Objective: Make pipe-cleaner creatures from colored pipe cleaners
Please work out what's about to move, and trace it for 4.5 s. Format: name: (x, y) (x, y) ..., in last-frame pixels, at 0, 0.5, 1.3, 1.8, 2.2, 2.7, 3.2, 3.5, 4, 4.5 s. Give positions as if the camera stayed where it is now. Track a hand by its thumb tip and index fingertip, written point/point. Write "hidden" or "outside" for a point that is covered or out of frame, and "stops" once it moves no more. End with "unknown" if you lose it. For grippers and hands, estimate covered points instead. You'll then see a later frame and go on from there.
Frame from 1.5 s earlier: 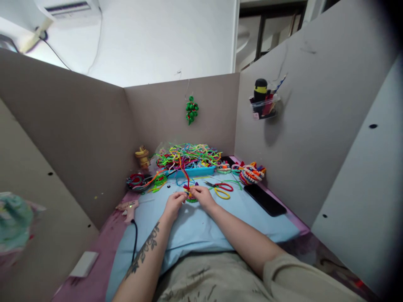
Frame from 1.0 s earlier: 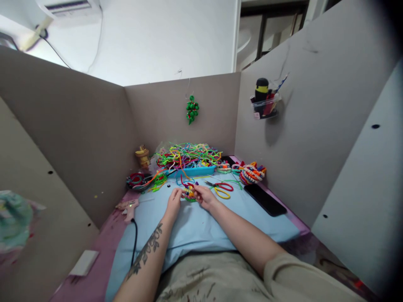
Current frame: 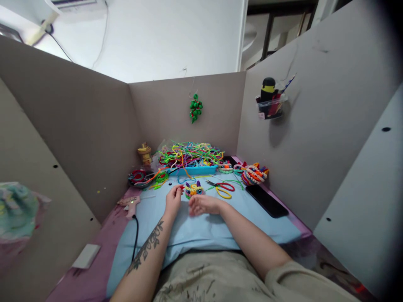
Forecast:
red pipe cleaner: (181, 189) (190, 193) (190, 191) (202, 183) (196, 189) (191, 192) (194, 192) (192, 195) (193, 192) (193, 190)
left hand: (181, 189)/(184, 186) (190, 194)/(189, 191) (188, 193)/(189, 190) (172, 186)/(173, 181) (189, 191)/(191, 192) (189, 196)/(190, 190) (189, 193)/(190, 195) (191, 195)/(188, 201) (191, 193)/(191, 196) (191, 193)/(190, 197)
right hand: (193, 199)/(191, 205) (193, 193)/(193, 195) (195, 193)/(192, 186) (200, 184)/(200, 187) (190, 195)/(191, 199) (193, 195)/(189, 188) (193, 194)/(190, 190) (191, 197)/(189, 193) (192, 193)/(193, 193) (192, 193)/(193, 193)

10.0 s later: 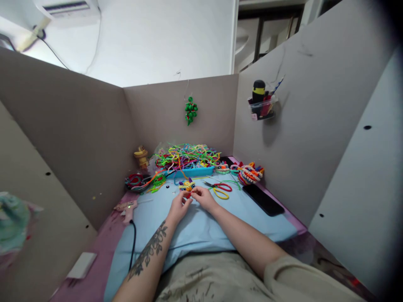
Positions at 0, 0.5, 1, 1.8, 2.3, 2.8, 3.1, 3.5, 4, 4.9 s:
red pipe cleaner: (188, 195) (190, 193) (191, 197) (192, 201) (186, 203) (193, 197) (192, 197) (190, 197) (192, 197) (190, 193)
left hand: (191, 198)/(191, 197) (188, 194)/(189, 202) (190, 200)/(189, 206) (190, 197)/(190, 201) (192, 198)/(191, 203) (188, 196)/(188, 198) stops

